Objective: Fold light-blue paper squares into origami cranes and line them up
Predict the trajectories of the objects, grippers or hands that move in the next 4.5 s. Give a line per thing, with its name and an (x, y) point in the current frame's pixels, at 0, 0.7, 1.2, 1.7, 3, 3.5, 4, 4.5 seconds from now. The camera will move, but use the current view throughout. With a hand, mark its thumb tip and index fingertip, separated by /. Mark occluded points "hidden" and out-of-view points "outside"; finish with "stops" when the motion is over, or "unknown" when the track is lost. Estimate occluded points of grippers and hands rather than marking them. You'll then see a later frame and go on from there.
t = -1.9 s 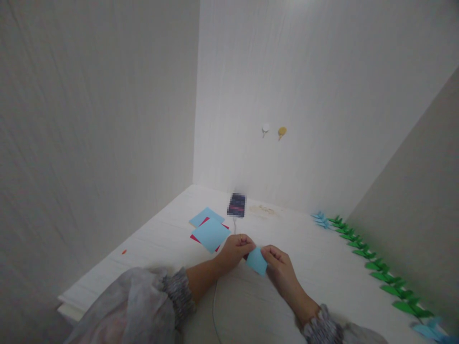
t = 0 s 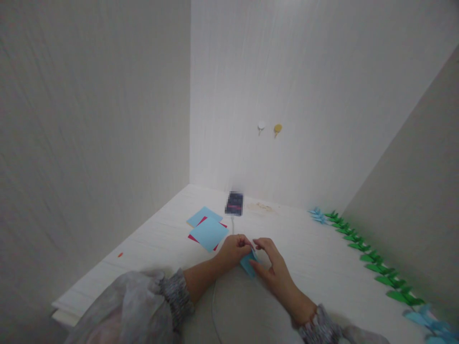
folded light-blue paper: (249, 264) (253, 261) (252, 261) (253, 259) (253, 262) (252, 257) (253, 255) (254, 253)
right hand: (255, 258)/(254, 243) (261, 251)/(257, 249) (261, 258)/(253, 252) (265, 256)/(257, 253) (260, 250)/(256, 254) (266, 246)/(262, 247) (271, 245)/(265, 248) (282, 238)/(274, 242)

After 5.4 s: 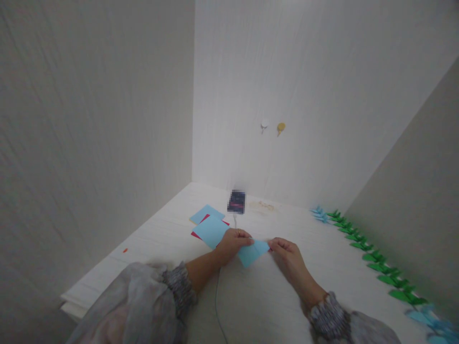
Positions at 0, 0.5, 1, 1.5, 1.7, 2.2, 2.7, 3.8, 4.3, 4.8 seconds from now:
folded light-blue paper: (252, 251) (252, 248) (253, 254) (262, 238) (260, 238) (263, 254) (258, 257) (256, 253) stops
left hand: (255, 242)/(254, 243) (253, 238)/(251, 239) (255, 241)/(254, 246) (253, 232)/(254, 239) (257, 238)/(258, 244) (258, 248)/(257, 249) (257, 245)/(257, 251) (253, 239)/(253, 246) stops
right hand: (269, 242)/(268, 250) (271, 240)/(267, 242) (266, 244)/(264, 247) (271, 247)/(268, 246) (261, 253)/(255, 250) (270, 238)/(267, 234) (265, 246)/(264, 248) (266, 249)/(261, 249) (266, 248)/(261, 252) (265, 250)/(257, 254)

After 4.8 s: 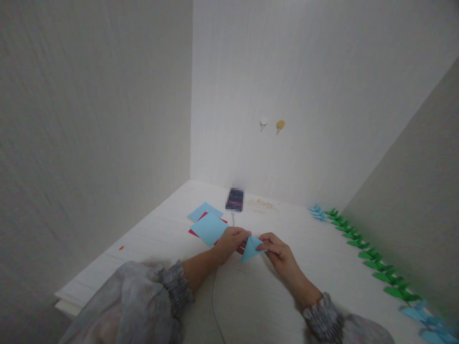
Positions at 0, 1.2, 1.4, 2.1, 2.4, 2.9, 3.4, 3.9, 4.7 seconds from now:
folded light-blue paper: (252, 248) (255, 252) (253, 250) (253, 258) (253, 258) (253, 258) (253, 249) stops
left hand: (252, 234)/(252, 243) (255, 239)/(253, 242) (254, 239)/(252, 241) (257, 248)/(255, 250) (256, 247)/(253, 248) (255, 247)/(253, 249) (252, 240)/(250, 243) stops
right hand: (263, 249)/(255, 252) (267, 246)/(259, 242) (265, 240)/(256, 244) (258, 244)/(255, 255) (258, 244)/(256, 255) (259, 246)/(261, 255) (273, 236)/(270, 245) (267, 242)/(263, 244) (269, 239)/(268, 248)

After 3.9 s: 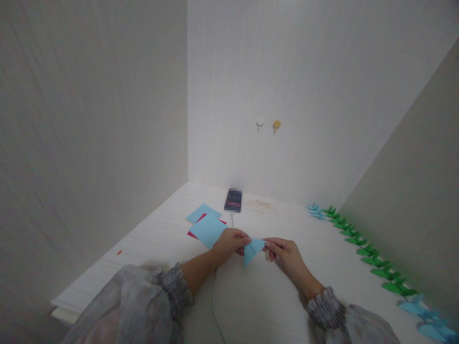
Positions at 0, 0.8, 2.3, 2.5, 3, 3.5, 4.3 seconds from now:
folded light-blue paper: (252, 249) (254, 249) (248, 243) (251, 248) (257, 254) (255, 262) (254, 242)
left hand: (252, 240)/(251, 242) (254, 240)/(252, 243) (248, 235)/(247, 238) (253, 238)/(251, 241) (256, 242)/(256, 247) (257, 250)/(255, 251) (252, 236)/(250, 238)
right hand: (266, 242)/(262, 243) (268, 239)/(267, 247) (272, 237)/(272, 245) (261, 241)/(259, 242) (260, 244)/(259, 250) (258, 248)/(258, 252) (260, 242)/(257, 247)

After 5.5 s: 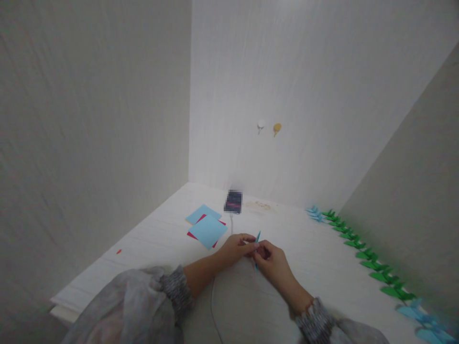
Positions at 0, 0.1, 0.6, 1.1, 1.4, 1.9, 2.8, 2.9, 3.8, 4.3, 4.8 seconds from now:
folded light-blue paper: (257, 246) (256, 246) (256, 245) (256, 245) (258, 245) (259, 250) (263, 253) (263, 254) (260, 254) stops
left hand: (257, 245)/(257, 240) (256, 243)/(256, 239) (255, 241)/(256, 237) (254, 241)/(255, 237) (256, 246)/(255, 238) (258, 253)/(257, 240) (258, 240)/(258, 249) (258, 244)/(259, 250) (256, 242)/(258, 244) (257, 245)/(256, 240) (259, 251)/(256, 247)
right hand: (254, 251)/(255, 253) (254, 251)/(256, 252) (256, 249)/(258, 249) (257, 248)/(258, 249) (258, 249)/(256, 244) (259, 251)/(257, 249) (262, 252)/(256, 247) (263, 252)/(258, 250) (270, 246)/(261, 243) (258, 245)/(255, 249) (261, 245)/(260, 249)

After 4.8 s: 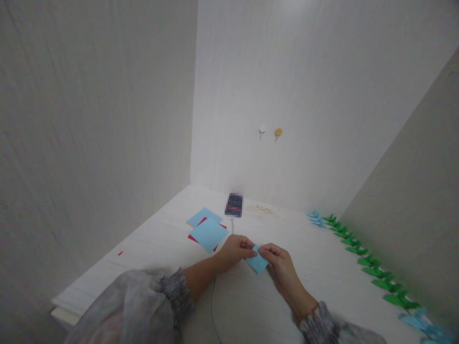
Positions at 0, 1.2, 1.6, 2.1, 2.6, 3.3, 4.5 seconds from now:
folded light-blue paper: (258, 260) (255, 255) (255, 254) (254, 253) (254, 251) (252, 245) (257, 252)
left hand: (258, 255)/(256, 251) (257, 255)/(249, 235) (257, 254)/(247, 236) (256, 251)/(246, 236) (254, 249)/(245, 234) (249, 236)/(245, 226) (257, 256)/(261, 252)

